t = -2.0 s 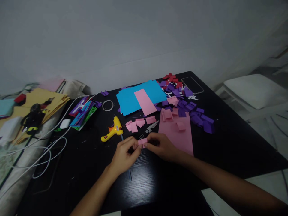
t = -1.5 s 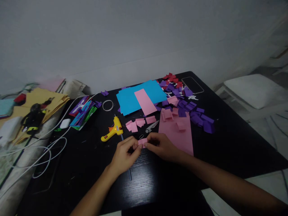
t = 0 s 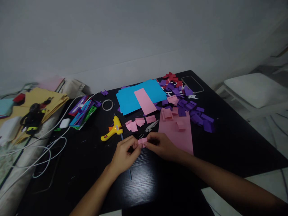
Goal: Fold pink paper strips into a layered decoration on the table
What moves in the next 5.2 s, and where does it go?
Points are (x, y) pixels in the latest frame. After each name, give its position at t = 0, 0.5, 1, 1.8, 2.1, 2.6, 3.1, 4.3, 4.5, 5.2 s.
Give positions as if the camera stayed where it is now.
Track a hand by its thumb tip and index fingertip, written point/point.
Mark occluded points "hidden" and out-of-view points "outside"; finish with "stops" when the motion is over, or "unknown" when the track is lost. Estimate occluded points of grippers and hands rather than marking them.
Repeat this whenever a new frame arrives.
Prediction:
folded pink paper strip: (143, 142) (143, 142) (143, 142) (143, 142) (143, 142) (143, 142) (143, 142) (141, 138) (133, 133) (135, 134)
left hand: (150, 146)/(147, 153) (150, 146)/(147, 153) (150, 146)/(147, 153) (150, 146)/(147, 153) (150, 146)/(147, 153) (150, 146)/(147, 153) (150, 146)/(147, 153) (148, 142)/(148, 147) (142, 137)/(141, 143) (144, 137)/(145, 139)
right hand: (154, 147)/(158, 149) (154, 146)/(158, 149) (154, 146)/(159, 149) (154, 146)/(158, 148) (154, 146)/(159, 149) (154, 146)/(158, 149) (154, 146)/(158, 148) (154, 143)/(157, 146) (155, 143)/(156, 146) (155, 142)/(152, 143)

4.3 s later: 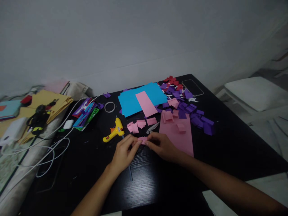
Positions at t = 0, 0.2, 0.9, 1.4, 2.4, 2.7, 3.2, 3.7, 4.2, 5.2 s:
folded pink paper strip: (142, 140) (135, 135) (137, 136) (138, 131) (140, 125) stops
left hand: (150, 144)/(149, 149) (143, 138)/(142, 144) (146, 138)/(146, 141) (146, 136)/(147, 138) (138, 130)/(137, 131) (142, 132)/(144, 128) stops
right hand: (155, 145)/(158, 148) (156, 145)/(157, 148) (156, 144)/(153, 145) stops

